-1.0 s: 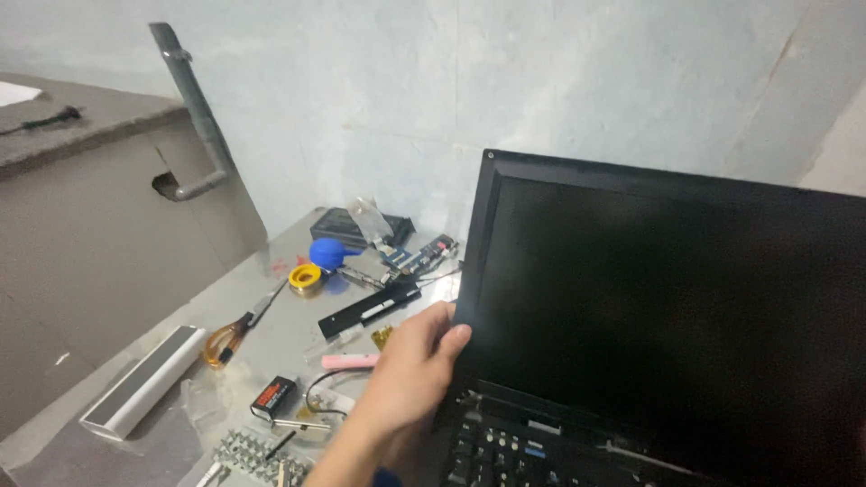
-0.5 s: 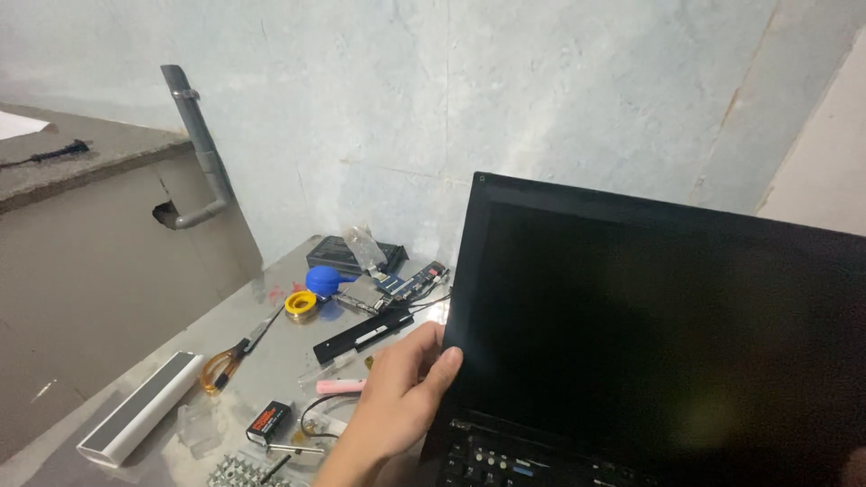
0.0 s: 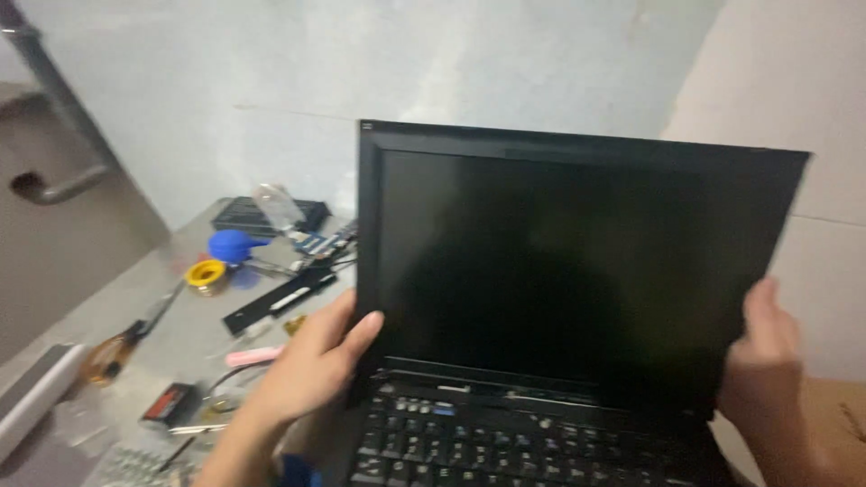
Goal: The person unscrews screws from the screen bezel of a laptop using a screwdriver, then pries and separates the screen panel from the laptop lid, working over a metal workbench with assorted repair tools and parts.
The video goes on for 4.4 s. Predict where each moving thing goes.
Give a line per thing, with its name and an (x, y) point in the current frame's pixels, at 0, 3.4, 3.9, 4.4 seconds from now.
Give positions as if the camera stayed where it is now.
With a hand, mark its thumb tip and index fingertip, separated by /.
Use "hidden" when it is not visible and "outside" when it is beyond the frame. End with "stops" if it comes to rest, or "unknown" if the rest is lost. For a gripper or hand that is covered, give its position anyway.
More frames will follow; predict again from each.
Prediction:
black laptop: (562, 331) (453, 359) stops
blue and grey screwdriver: hidden (291, 389) (66, 339) (94, 369)
left hand: (379, 319)/(387, 294) (254, 410)/(279, 357) (14, 273)/(60, 217) (73, 328)/(109, 272)

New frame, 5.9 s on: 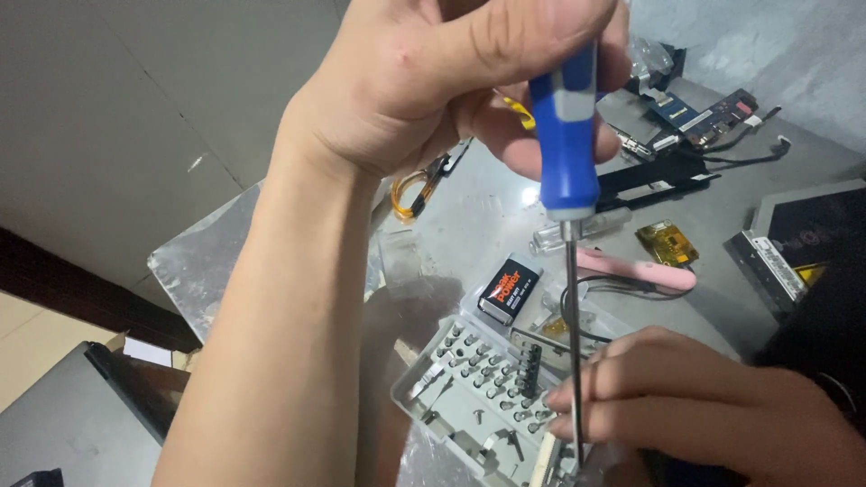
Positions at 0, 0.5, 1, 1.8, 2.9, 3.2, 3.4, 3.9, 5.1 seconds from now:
blue and grey screwdriver: (568, 183) (550, 142) (537, 219) (565, 157) (533, 160) (568, 147) (587, 147) (604, 150) hidden
left hand: (530, 45)/(586, 54) (522, 6)/(573, 25) (610, 119)/(605, 91) outside/(597, 12) outside/(575, 10) outside outside outside unknown
right hand: (628, 479)/(590, 415) (618, 477)/(613, 454) (621, 455)/(587, 412) (613, 448)/(579, 421) (597, 454)/(607, 441) (594, 470)/(600, 452) (592, 472)/(614, 456) (592, 466)/(622, 456) outside

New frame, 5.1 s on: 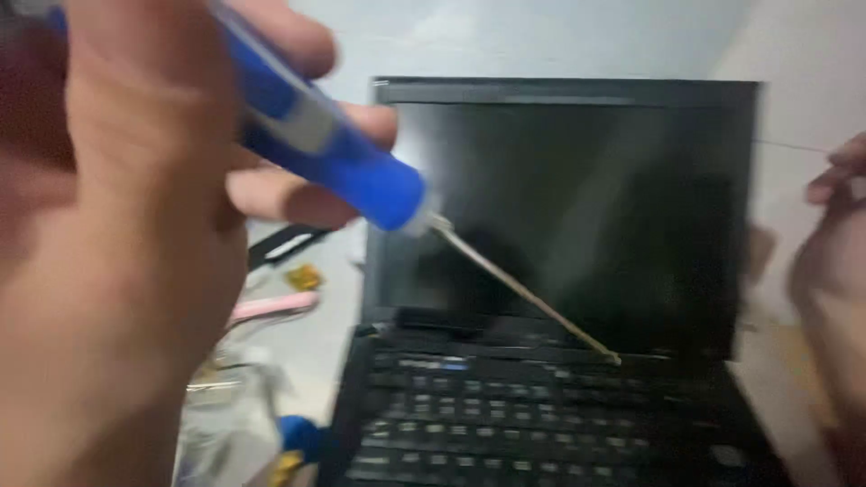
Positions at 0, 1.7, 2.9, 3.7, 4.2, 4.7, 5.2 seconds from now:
black laptop: (555, 298) (460, 248) (471, 251) (469, 225) (485, 227) (479, 221) (461, 251)
blue and grey screwdriver: (379, 187) hidden outside outside (792, 432) outside outside
small bezel screw: (616, 360) hidden hidden hidden (832, 350) hidden hidden
right hand: outside/(841, 192) (770, 222)/(706, 239) (734, 217)/(675, 224) (769, 217)/(706, 232) (800, 233)/(735, 247) (781, 231)/(721, 243) (751, 232)/(708, 224)

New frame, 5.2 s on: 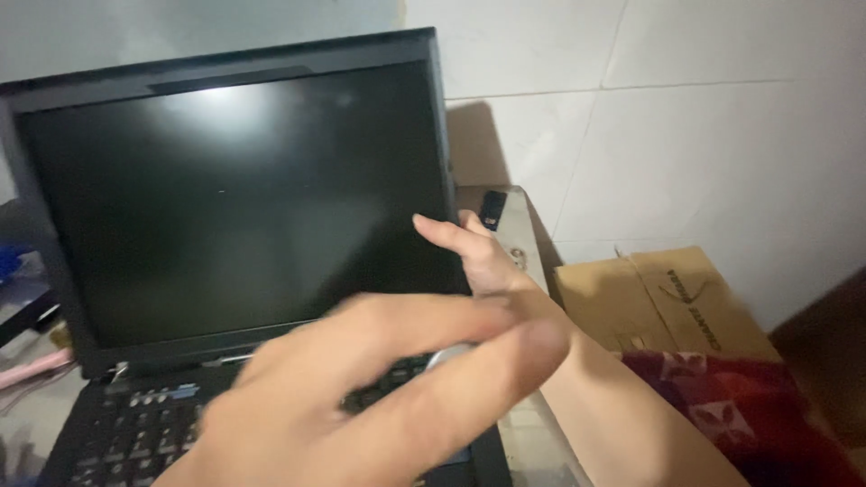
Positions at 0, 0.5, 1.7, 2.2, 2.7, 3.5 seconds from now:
black laptop: (257, 284) (279, 303) (261, 362) (275, 339) (83, 450) (184, 326)
blue and grey screwdriver: (447, 358) (406, 384) hidden hidden hidden hidden
left hand: (489, 411)/(538, 338) (438, 459)/(495, 342) (430, 343)/(447, 297) (434, 402)/(440, 310) (438, 360)/(465, 336) (347, 401)/(360, 390)
right hand: (424, 221)/(425, 215) (433, 280)/(413, 256) (434, 293)/(456, 280) (480, 304)/(500, 254) (330, 370)/outside (402, 367)/(301, 350)

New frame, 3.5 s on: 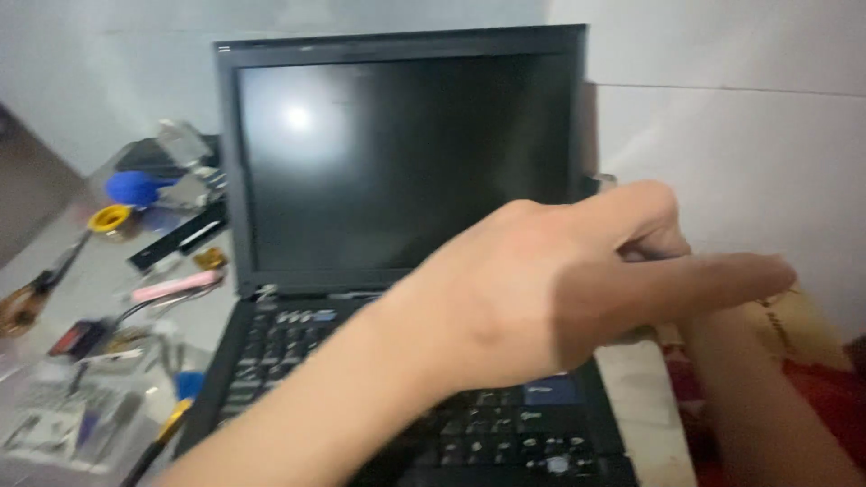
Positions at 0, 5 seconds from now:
black laptop: (406, 250) (451, 214)
right hand: (592, 308)/(507, 282) (606, 288)/(576, 249)

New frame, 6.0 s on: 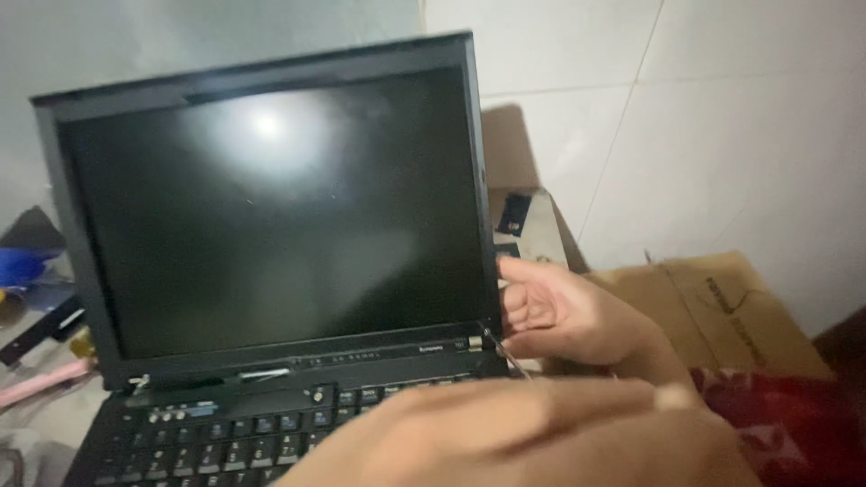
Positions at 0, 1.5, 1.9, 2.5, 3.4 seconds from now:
black laptop: (291, 298) (396, 307) (424, 292) (467, 280) (337, 318)
blue and grey screwdriver: (518, 368) hidden hidden outside outside
right hand: (507, 329)/(462, 275) (551, 284)/(537, 276) (553, 318)/(543, 284) (575, 297)/(561, 255) (510, 332)/(498, 307)

